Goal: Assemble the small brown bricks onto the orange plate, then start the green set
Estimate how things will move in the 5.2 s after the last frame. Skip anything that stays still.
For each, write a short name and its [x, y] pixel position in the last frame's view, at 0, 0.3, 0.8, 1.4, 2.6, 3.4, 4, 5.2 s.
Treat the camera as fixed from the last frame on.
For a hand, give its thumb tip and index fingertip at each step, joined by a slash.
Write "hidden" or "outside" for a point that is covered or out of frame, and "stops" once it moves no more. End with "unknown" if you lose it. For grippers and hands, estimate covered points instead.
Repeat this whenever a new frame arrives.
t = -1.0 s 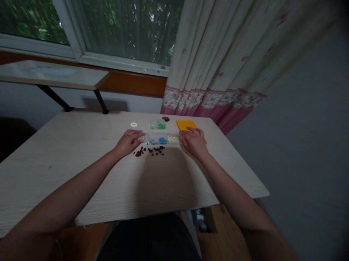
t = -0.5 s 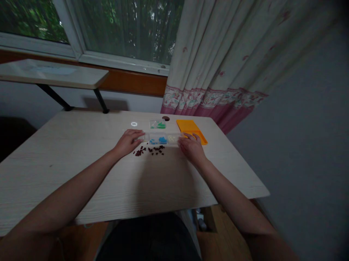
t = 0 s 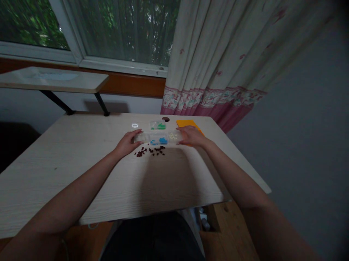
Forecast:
orange plastic tray: [189, 125] [189, 125] [189, 125] [189, 125] [195, 129] [182, 135] [179, 137] [179, 134]
clear box of blue bricks: [159, 140] [159, 140] [157, 140] [158, 123] stops
clear box of cream bricks: [173, 136] [161, 134] [156, 134] [157, 118] stops
empty clear plastic box: [142, 138] [142, 137] [141, 137] [141, 137] [157, 114] stops
left hand: [143, 142]/[142, 130] [142, 142]/[141, 129] [142, 142]/[141, 130] [142, 142]/[141, 130] [154, 120]/[153, 110] [164, 160]/[167, 147] [156, 145]/[157, 142] [155, 159]/[158, 150]
right hand: [178, 142]/[176, 128] [167, 140]/[164, 127] [161, 144]/[157, 129] [161, 124]/[158, 112] [185, 142]/[188, 141] [175, 139]/[177, 142] [185, 136]/[184, 132] [165, 150]/[163, 149]

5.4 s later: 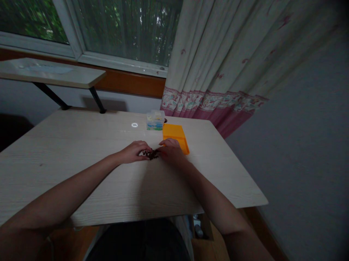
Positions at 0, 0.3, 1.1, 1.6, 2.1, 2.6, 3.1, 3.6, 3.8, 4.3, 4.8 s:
small brown brick piece: hidden hidden hidden [163, 149] [166, 144] [170, 141] [171, 141] [171, 145] [171, 145] [170, 147] [171, 148]
right hand: [159, 152]/[157, 150] [163, 151]/[161, 148] [162, 153]/[159, 152] [162, 148]/[161, 148] [166, 141]/[166, 142] [170, 139]/[170, 139] [172, 138]/[172, 139] [171, 142]/[172, 143] [171, 144]/[172, 144] stops

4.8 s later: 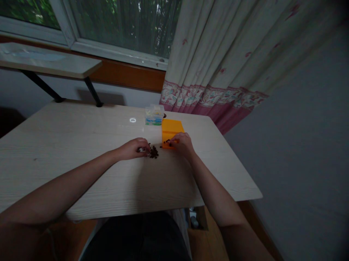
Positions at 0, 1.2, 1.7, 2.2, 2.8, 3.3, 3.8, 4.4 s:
small brown brick piece: hidden hidden hidden hidden [153, 145] [151, 145] [151, 144] [171, 133]
left hand: [150, 154]/[150, 153] [148, 159]/[148, 156] [148, 156]/[148, 155] [148, 147]/[147, 148] [151, 144]/[150, 142] [152, 144]/[150, 141] [151, 142]/[151, 141] [145, 138]/[147, 140]
right hand: [170, 141]/[170, 141] [159, 158]/[156, 157] [158, 158]/[156, 157] [158, 157]/[156, 155] [154, 149]/[152, 145] [152, 150]/[151, 147] [154, 147]/[153, 146] [172, 133]/[171, 134]

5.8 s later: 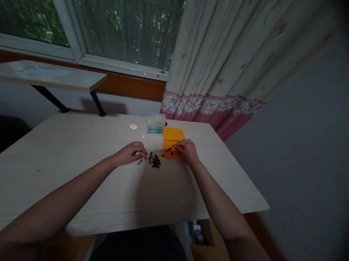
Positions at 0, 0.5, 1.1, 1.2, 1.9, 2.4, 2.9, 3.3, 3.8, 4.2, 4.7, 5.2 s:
small brown brick piece: [173, 146] [173, 146] [173, 145] [173, 145] [174, 145] [167, 146] [156, 153] [155, 153] [155, 153] [158, 152] [163, 150] [173, 143]
left hand: [145, 155]/[147, 155] [145, 159]/[147, 157] [146, 158]/[145, 158] [146, 158]/[145, 158] [148, 148]/[146, 150] [149, 148]/[149, 152] [153, 153]/[151, 156] [153, 154]/[151, 157] [153, 154]/[151, 157] [153, 154]/[151, 158] [151, 152]/[152, 156] [146, 149]/[147, 150]
right hand: [175, 146]/[175, 146] [175, 145]/[175, 146] [175, 145]/[174, 145] [175, 145]/[175, 145] [176, 144]/[174, 144] [169, 146]/[166, 146] [158, 159]/[156, 154] [157, 158]/[155, 154] [157, 157]/[155, 154] [155, 158]/[154, 156] [165, 151]/[162, 151] [175, 144]/[173, 143]

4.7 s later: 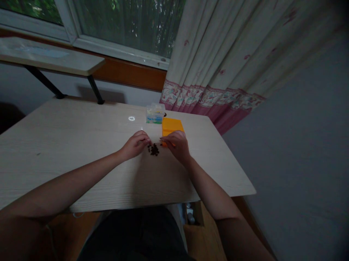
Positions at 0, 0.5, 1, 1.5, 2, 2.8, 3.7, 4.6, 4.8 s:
small brown brick piece: [161, 138] [172, 133] [176, 130] [172, 136] stops
left hand: [150, 140]/[151, 144] [145, 137]/[147, 139] [144, 137]/[145, 139] [144, 137]/[145, 139] [144, 138]/[146, 140] [147, 148]/[149, 145] [148, 147]/[148, 147] [148, 144]/[147, 145] [147, 138]/[147, 139]
right hand: [163, 140]/[161, 139] [173, 133]/[171, 133] [178, 130]/[176, 130] [175, 136]/[175, 137] [174, 137]/[174, 138] [175, 138]/[174, 138] [175, 140]/[174, 138] [174, 136]/[173, 136] [169, 137]/[167, 136]

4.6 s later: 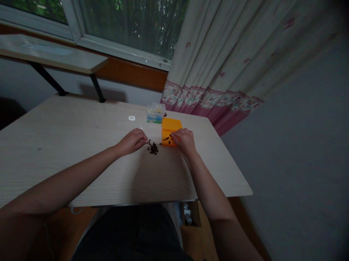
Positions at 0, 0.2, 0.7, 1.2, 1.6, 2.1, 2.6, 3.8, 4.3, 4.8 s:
small brown brick piece: [148, 142] [147, 137] [145, 130] [150, 133] [153, 136] [154, 137] [155, 136] [179, 128] [178, 129] [175, 135]
left hand: [148, 143]/[146, 143] [146, 136]/[146, 138] [145, 129]/[145, 131] [151, 132]/[150, 135] [155, 135]/[154, 139] [155, 136]/[155, 139] [153, 136]/[153, 139] [145, 135]/[146, 136] stops
right hand: [173, 136]/[172, 136] [168, 136]/[167, 136] [156, 140]/[155, 136] [154, 141]/[153, 135] [156, 140]/[155, 135] [157, 141]/[155, 137] [158, 141]/[155, 137] [180, 129]/[178, 127] [180, 129]/[178, 128] [175, 134]/[176, 135]

